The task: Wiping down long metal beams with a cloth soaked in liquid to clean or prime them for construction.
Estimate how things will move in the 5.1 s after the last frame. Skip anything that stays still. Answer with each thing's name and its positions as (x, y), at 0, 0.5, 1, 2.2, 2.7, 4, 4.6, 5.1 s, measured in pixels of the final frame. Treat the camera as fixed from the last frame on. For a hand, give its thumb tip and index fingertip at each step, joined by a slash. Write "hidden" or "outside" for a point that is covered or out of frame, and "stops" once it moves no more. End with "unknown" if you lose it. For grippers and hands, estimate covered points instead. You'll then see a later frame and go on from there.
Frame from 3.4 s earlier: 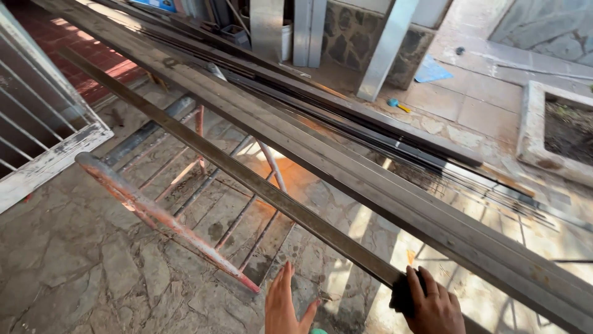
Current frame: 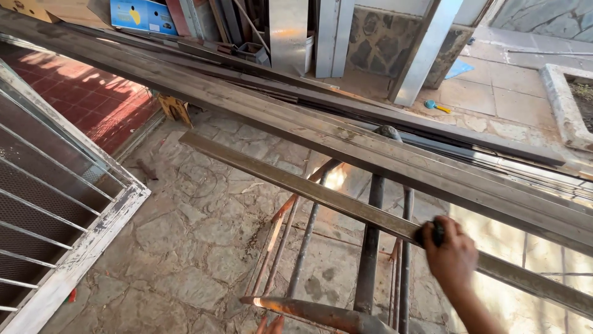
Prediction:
dark cloth: (429, 234) (286, 176) (259, 164) (150, 146) (311, 318) (345, 295) (367, 331) (359, 300)
long narrow metal beam: (389, 224) (389, 224) (389, 224) (389, 224) (468, 257) stops
right hand: (427, 228)/(435, 221) (278, 180)/(291, 167) (256, 171)/(269, 157) (171, 130)/(172, 140) (338, 313)/(314, 289) (381, 277)/(354, 267) (416, 325)/(382, 300) (393, 290)/(358, 277)

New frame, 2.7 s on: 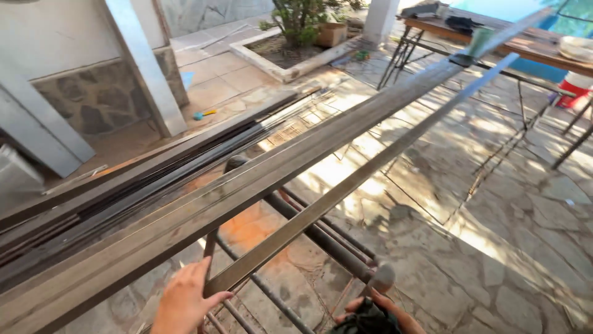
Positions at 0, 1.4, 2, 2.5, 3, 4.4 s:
dark cloth: (367, 320) (362, 278) (388, 276) (387, 266) (337, 268) (399, 259)
left hand: (234, 295)/(208, 258) (316, 276)/(283, 250) (338, 303)/(306, 274) unknown
right hand: (374, 292)/(349, 304) (366, 240)/(346, 257) (398, 237)/(372, 251) (386, 237)/(369, 257) (409, 215)/(384, 227) (442, 182)/(383, 186)

